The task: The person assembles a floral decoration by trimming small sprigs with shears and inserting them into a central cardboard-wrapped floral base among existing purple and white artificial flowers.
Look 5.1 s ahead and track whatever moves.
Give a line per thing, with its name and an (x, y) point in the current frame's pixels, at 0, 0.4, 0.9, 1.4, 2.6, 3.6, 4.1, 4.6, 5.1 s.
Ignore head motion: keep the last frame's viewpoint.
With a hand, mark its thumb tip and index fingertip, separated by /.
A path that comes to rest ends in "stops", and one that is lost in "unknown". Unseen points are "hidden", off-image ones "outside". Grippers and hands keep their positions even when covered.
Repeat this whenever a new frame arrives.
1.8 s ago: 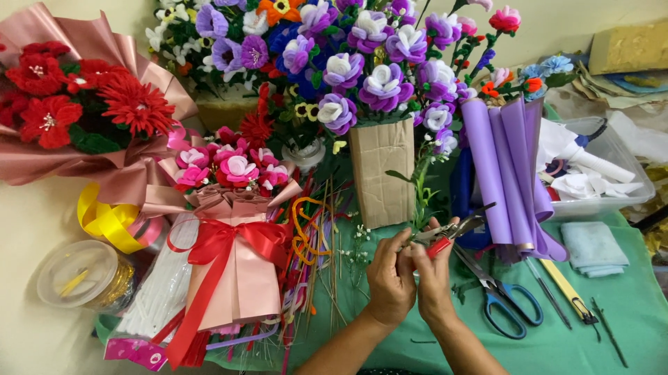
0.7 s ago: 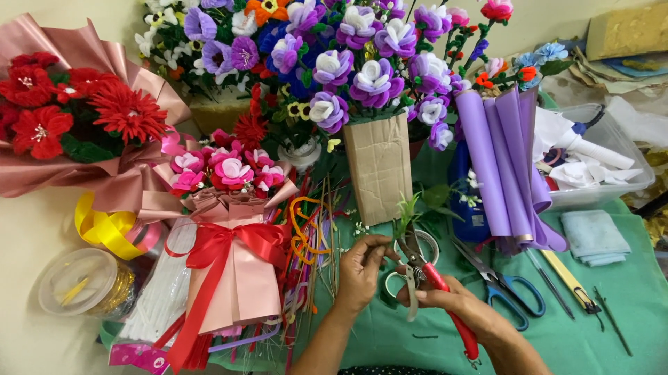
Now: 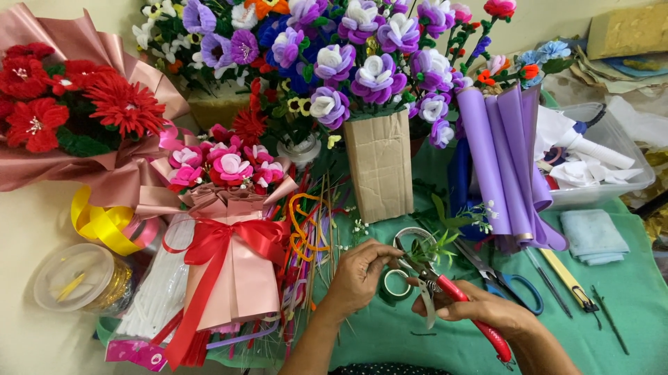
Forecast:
red-handled shears: (438, 283) (435, 283) (432, 280) (430, 281) (423, 280) (427, 262) (444, 265) (435, 263) (425, 263)
leafy sprig with white buds: (459, 222) (459, 214) (430, 204) (440, 206) (421, 224) (400, 223) stops
small green leaf sprig: (423, 252) (419, 236) (407, 224) (408, 231) (400, 225) hidden hidden (394, 212) (399, 191)
left hand: (387, 256)/(401, 253) (394, 259)/(402, 256) (390, 257)/(398, 254) (394, 263)/(399, 260) (384, 254)/(388, 253) (382, 258)/(388, 257) (369, 248)/(369, 237) (368, 238)/(365, 226) (396, 221)/(387, 205)
right hand: (440, 313)/(414, 302) (430, 310)/(417, 299) (418, 299)/(406, 292) (417, 301)/(405, 286) (405, 292)/(419, 302) (409, 281)/(417, 278) (435, 292)/(455, 253) (418, 272)/(437, 227) (402, 220)/(402, 213)

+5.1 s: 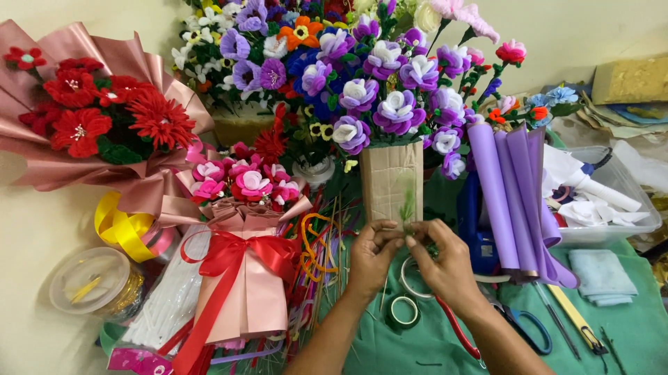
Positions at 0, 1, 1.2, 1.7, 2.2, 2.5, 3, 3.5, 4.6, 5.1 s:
leafy sprig with white buds: (411, 235) (411, 235) (411, 235) (411, 235) (411, 235) (411, 235) (411, 235) (430, 250) (344, 176) (357, 149)
left hand: (402, 240)/(394, 225) (386, 189)/(350, 173) (386, 188)/(351, 170) (387, 191)/(355, 173) (386, 192)/(355, 173) (387, 191)/(355, 172) (389, 193)/(354, 172) (382, 219)/(363, 208) (376, 183)/(384, 173) (380, 162)/(381, 158)
right hand: (409, 239)/(409, 232) (404, 130)/(409, 128) (408, 130)/(412, 126) (404, 133)/(410, 128) (405, 136)/(408, 131) (404, 136)/(405, 133) (407, 140)/(414, 131) (445, 258)/(445, 241) (401, 200)/(395, 189) (386, 181)/(382, 183)

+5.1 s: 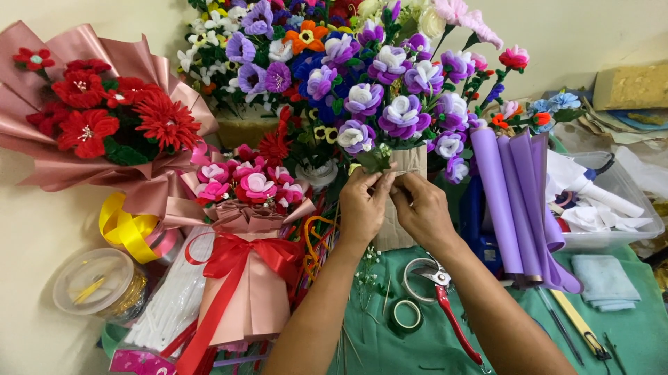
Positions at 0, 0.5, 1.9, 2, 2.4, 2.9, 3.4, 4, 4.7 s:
leafy sprig with white buds: (376, 159) (386, 143) (373, 109) (378, 113) (380, 116) (382, 115) (385, 115) (381, 117) hidden
left hand: (391, 169)/(392, 165) (396, 164)/(366, 125) (378, 118)/(379, 106) (378, 118)/(380, 109) (378, 124)/(382, 116) (377, 119)/(383, 114) (376, 117)/(384, 119) (387, 128)/(387, 111) (381, 129)/(386, 85)
right hand: (396, 187)/(391, 189) (402, 175)/(400, 179) (404, 144)/(400, 107) (404, 146)/(400, 108) (408, 148)/(402, 111) (410, 146)/(404, 115) stops

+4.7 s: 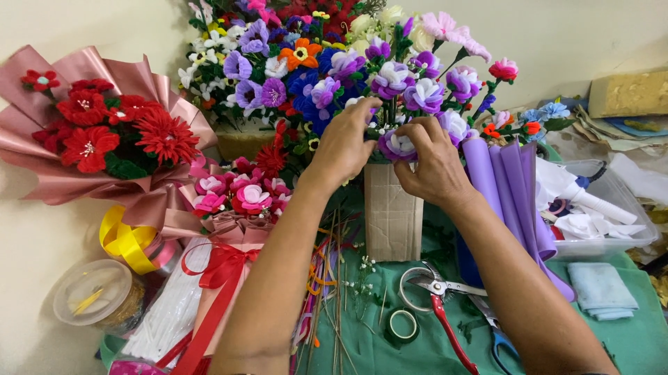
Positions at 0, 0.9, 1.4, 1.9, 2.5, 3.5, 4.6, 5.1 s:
cardboard-wrapped base with purple and white flowers: (394, 210) (395, 211) (395, 214) (396, 222) stops
left hand: (375, 142)/(378, 101) (388, 168)/(371, 171) (386, 171)/(371, 178) (383, 184)/(364, 186) (387, 177)/(371, 183) (382, 167)/(367, 186) (394, 187)/(391, 197) (380, 186)/(372, 179)
right hand: (404, 161)/(397, 133) (412, 169)/(405, 143) (435, 202)/(452, 180) (411, 202)/(419, 171) (407, 203)/(418, 172) (419, 193)/(420, 187) (407, 172)/(408, 180) (408, 177)/(412, 184)

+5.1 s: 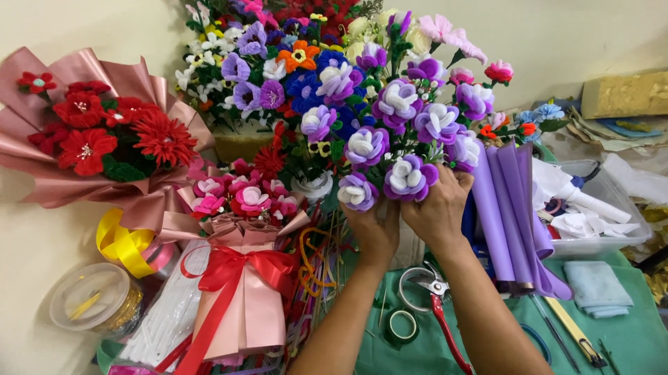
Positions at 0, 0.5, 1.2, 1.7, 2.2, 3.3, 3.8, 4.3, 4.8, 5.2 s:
left hand: (385, 192)/(376, 185) (403, 183)/(393, 181) (403, 184)/(389, 179) (406, 184)/(399, 179) (405, 194)/(401, 192) (400, 180)/(395, 190) (401, 179)/(398, 188) (403, 183)/(394, 172) (403, 184)/(391, 170) (405, 186)/(397, 182)
right hand: (413, 183)/(418, 190) (413, 187)/(417, 186) (415, 188)/(418, 177) (415, 187)/(418, 181) (413, 185)/(419, 186) (413, 181)/(419, 185) (428, 181)/(422, 172) (418, 185)/(414, 174) (422, 183)/(417, 164) (426, 181)/(416, 174)

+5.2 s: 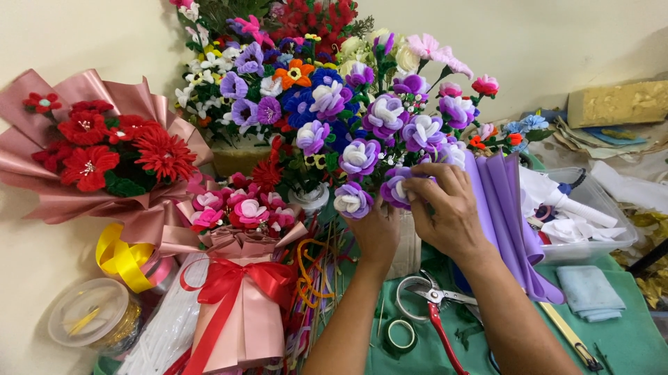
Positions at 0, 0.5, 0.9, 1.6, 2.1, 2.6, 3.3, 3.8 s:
cardboard-wrapped base with purple and white flowers: (405, 234) (402, 233) (401, 235) (390, 229) (391, 222) (387, 219) stops
bunch of tiny white flower sprigs: hidden hidden hidden (360, 288) (360, 288) (360, 288) (348, 289) (321, 279)
left hand: (396, 196)/(388, 192) (389, 202)/(386, 195) (385, 209)/(373, 203) (380, 204)/(358, 188) (371, 201)/(339, 181) (368, 204)/(344, 194) (347, 311)/(343, 305) (332, 311)/(327, 303)
right hand: (414, 191)/(404, 185) (476, 182)/(492, 161) (441, 192)/(430, 184) (426, 184)/(419, 176) (420, 177)/(412, 181) (417, 180)/(413, 178) (426, 233)/(425, 219) (425, 286)/(417, 271)

